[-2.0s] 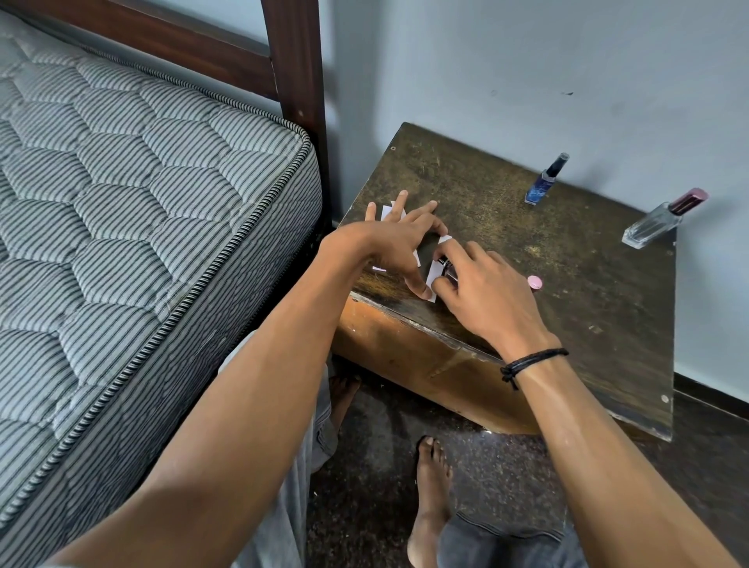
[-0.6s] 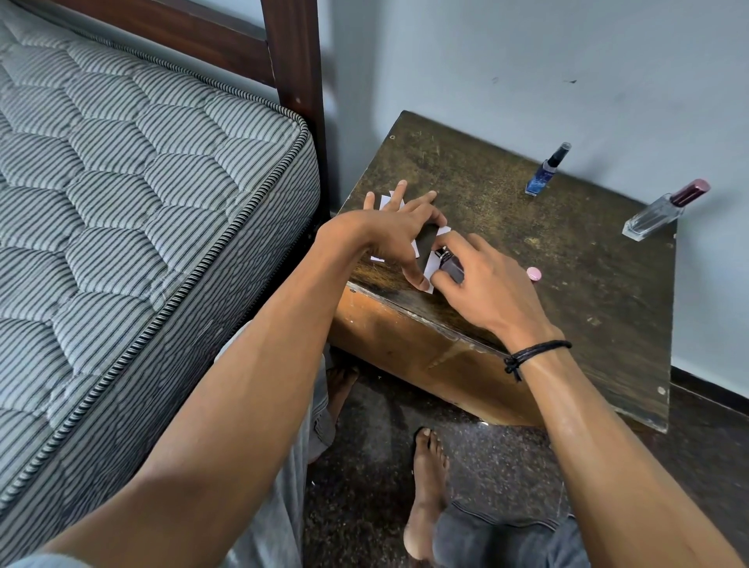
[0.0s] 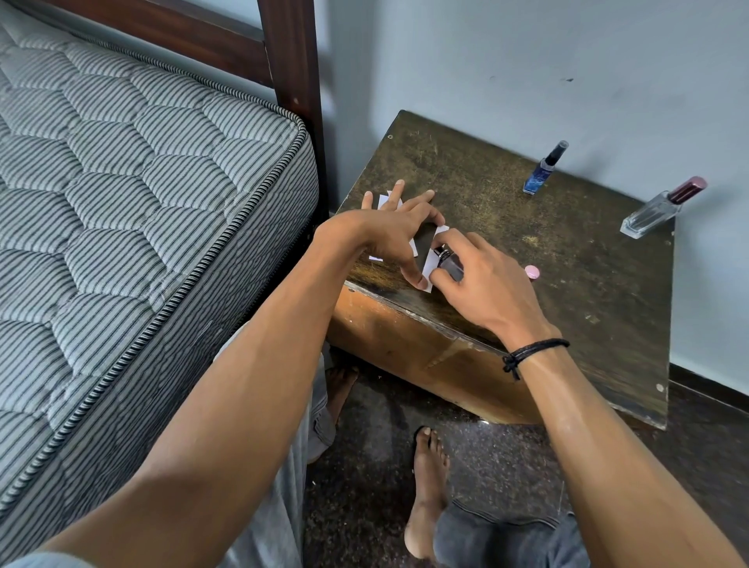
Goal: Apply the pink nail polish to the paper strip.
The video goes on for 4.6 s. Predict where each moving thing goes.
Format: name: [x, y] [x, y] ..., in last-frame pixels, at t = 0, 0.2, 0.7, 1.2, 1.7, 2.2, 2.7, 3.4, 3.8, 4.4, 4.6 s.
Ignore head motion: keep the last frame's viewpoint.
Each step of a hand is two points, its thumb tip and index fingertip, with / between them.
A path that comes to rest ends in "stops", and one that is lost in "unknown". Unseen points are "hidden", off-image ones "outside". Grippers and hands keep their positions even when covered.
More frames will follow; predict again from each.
pink glass bottle: [451, 265] [451, 264] [452, 265] [474, 263] [492, 259] [467, 271] [481, 264] [490, 257] [492, 256] [465, 260] [460, 264]
left hand: [425, 290]/[439, 225] [426, 290]/[439, 224] [426, 291]/[439, 225] [423, 288]/[438, 223] [421, 288]/[438, 223] [421, 286]/[438, 226] [440, 229]/[455, 214] [455, 222]/[463, 215] [449, 226]/[464, 207] [416, 291]/[443, 228] [417, 291]/[441, 230]
right hand: [437, 266]/[439, 244] [439, 263]/[436, 238] [438, 264]/[436, 240] [460, 237]/[446, 220] [481, 229]/[454, 222] [449, 245]/[443, 232] [463, 234]/[454, 242] [480, 225]/[461, 237] [484, 224]/[464, 232] [446, 261]/[435, 235] [441, 264]/[434, 238]

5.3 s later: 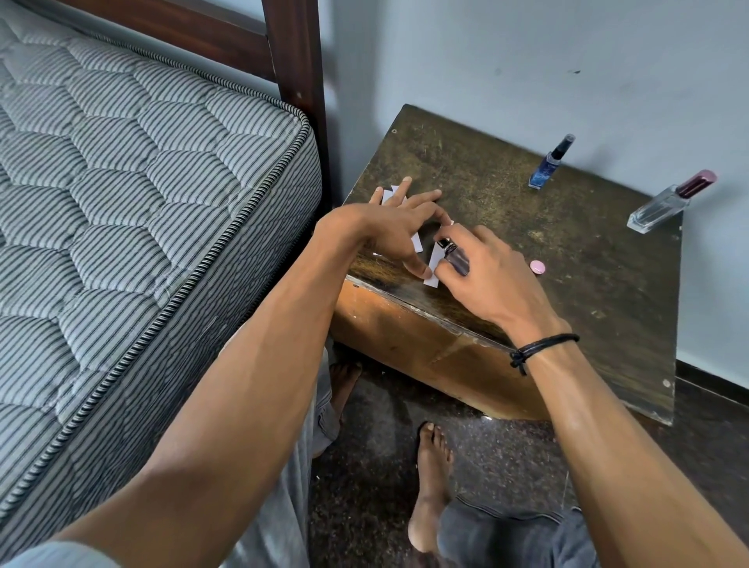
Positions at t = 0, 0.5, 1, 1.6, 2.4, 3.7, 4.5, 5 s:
pink glass bottle: [458, 259] [457, 258] [456, 256] [457, 258] [467, 255] [506, 227] [460, 265] [458, 267]
right hand: [441, 257]/[438, 232] [443, 258]/[440, 233] [445, 256]/[444, 233] [445, 261]/[441, 237] [448, 262]/[442, 228] [522, 207]/[520, 169] [442, 271]/[440, 245] [438, 272]/[441, 253]

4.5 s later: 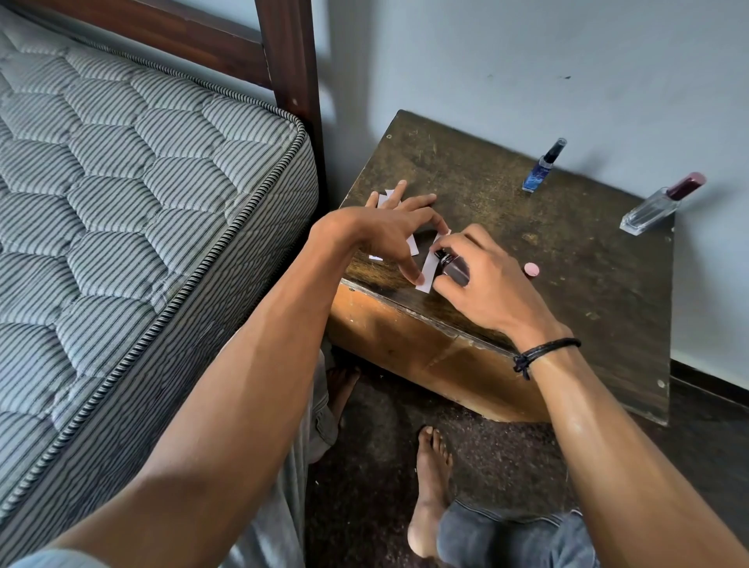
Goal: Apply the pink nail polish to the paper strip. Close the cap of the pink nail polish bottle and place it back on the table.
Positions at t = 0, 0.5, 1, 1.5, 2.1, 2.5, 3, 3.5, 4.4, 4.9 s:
pink glass bottle: [455, 268] [453, 270] [450, 269] [471, 247] [490, 238] [484, 250] [485, 255] [487, 254] [485, 249] [487, 248]
pink bottle cap: [531, 271] [531, 271] [531, 271] hidden hidden hidden hidden [531, 269] [505, 224] [505, 224]
left hand: [418, 283]/[444, 234] [418, 284]/[444, 232] [419, 284]/[443, 232] [415, 277]/[436, 225] [464, 240]/[466, 220] [466, 253]/[477, 238] [471, 262]/[478, 242] [469, 268]/[480, 242] [469, 263]/[475, 237] [472, 267]/[476, 237]
right hand: [437, 274]/[435, 248] [433, 275]/[436, 256] [433, 274]/[435, 252] [448, 253]/[445, 218] [491, 237]/[504, 193] [493, 260]/[509, 206] [497, 275]/[507, 209] [514, 286]/[510, 261] [495, 238]/[506, 216] [483, 259]/[513, 199]

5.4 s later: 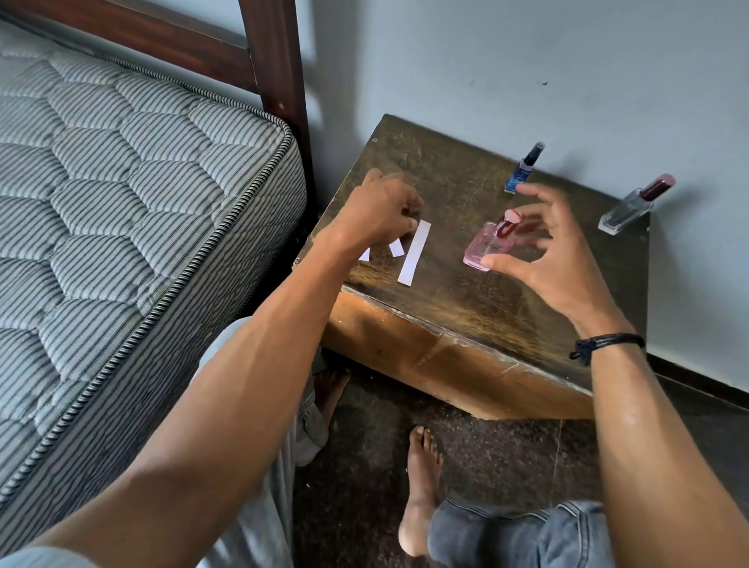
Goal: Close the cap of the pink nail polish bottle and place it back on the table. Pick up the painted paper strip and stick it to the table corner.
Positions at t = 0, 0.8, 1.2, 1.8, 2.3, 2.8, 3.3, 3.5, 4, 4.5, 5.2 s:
pink glass bottle: [486, 246] [502, 239] stops
white paper strip: [414, 253] [429, 221] [426, 185] [426, 181] [424, 177] [420, 185] [408, 182] [403, 177] [393, 149] [387, 160] [398, 168]
left hand: [412, 221]/[419, 206] [421, 192]/[424, 183] [416, 151]/[412, 146] [420, 145]/[417, 130] [420, 148]/[423, 126] [419, 149]/[417, 129] [413, 160]/[412, 135] [400, 149]/[400, 131] [397, 170]/[386, 161] [375, 178]/[384, 166] [392, 179]/[396, 172]
right hand: [480, 263]/[514, 190] [505, 220]/[502, 221] [431, 227]/[448, 216] [429, 228]/[427, 225] [432, 226]/[430, 221] [431, 223]/[432, 213] [406, 173]/[429, 155] [410, 172]/[419, 158] [404, 151]/[413, 144] [403, 162]/[402, 152] [405, 161]/[403, 158]

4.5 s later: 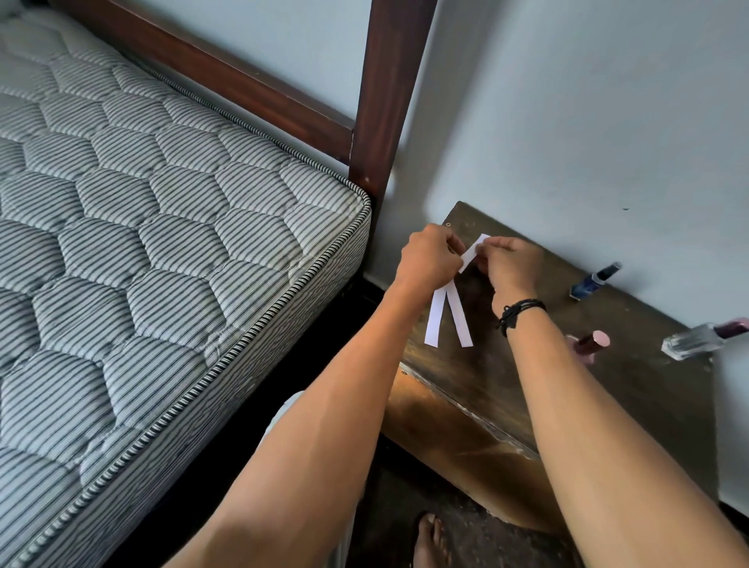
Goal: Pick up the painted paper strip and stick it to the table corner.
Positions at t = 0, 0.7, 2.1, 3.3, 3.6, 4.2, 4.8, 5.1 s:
pink glass bottle: [579, 350] [579, 350] [579, 350] [510, 235] [499, 228] stops
pink bottle cap: [592, 342] [592, 342] [592, 342] [530, 213] [517, 206] stops
left hand: [452, 265]/[464, 256] [468, 268]/[470, 261] [472, 279]/[481, 263] [447, 268]/[480, 228] [443, 266]/[476, 228] [441, 257]/[476, 227] [443, 252]/[469, 226] [444, 241]/[469, 226]
right hand: [478, 252]/[480, 244] [477, 250]/[475, 246] [541, 395]/[553, 389] [502, 241]/[508, 230] [497, 238]/[502, 228] [492, 240]/[499, 230] [502, 271]/[518, 245] [511, 292]/[513, 275]

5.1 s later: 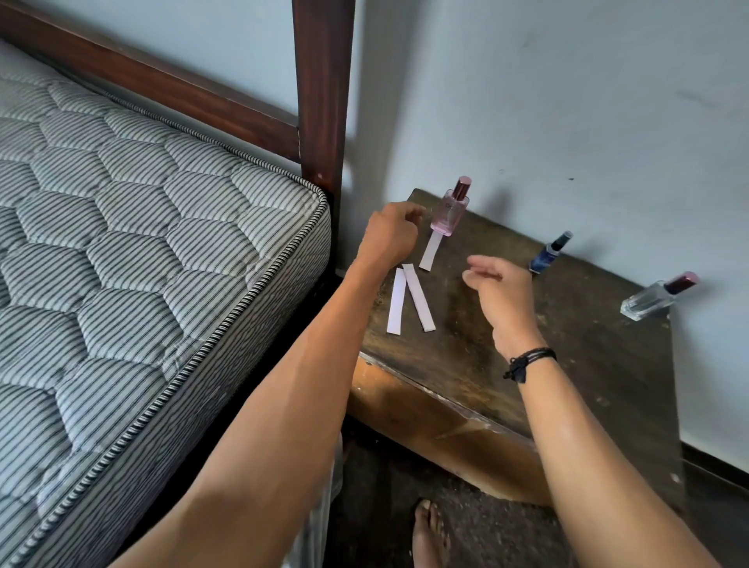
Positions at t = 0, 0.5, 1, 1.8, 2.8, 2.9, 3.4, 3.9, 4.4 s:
white paper strip: [397, 301] [397, 301] [397, 301] [384, 303] [444, 326] [461, 341] [496, 347] stops
left hand: [398, 229]/[423, 212] [380, 239]/[407, 222] [384, 260]/[404, 250] [384, 303]/[381, 266] [442, 319]/[449, 276] [464, 332]/[474, 284] [491, 354]/[500, 297] [488, 364]/[490, 332] [494, 369]/[499, 346]
right hand: [468, 273]/[469, 256] [500, 318]/[497, 309] [452, 345]/[450, 339] [446, 347]/[448, 340] [478, 315]/[477, 306] [490, 312]/[488, 304] [517, 312]/[515, 311] [513, 315]/[515, 318] [509, 315]/[519, 313]

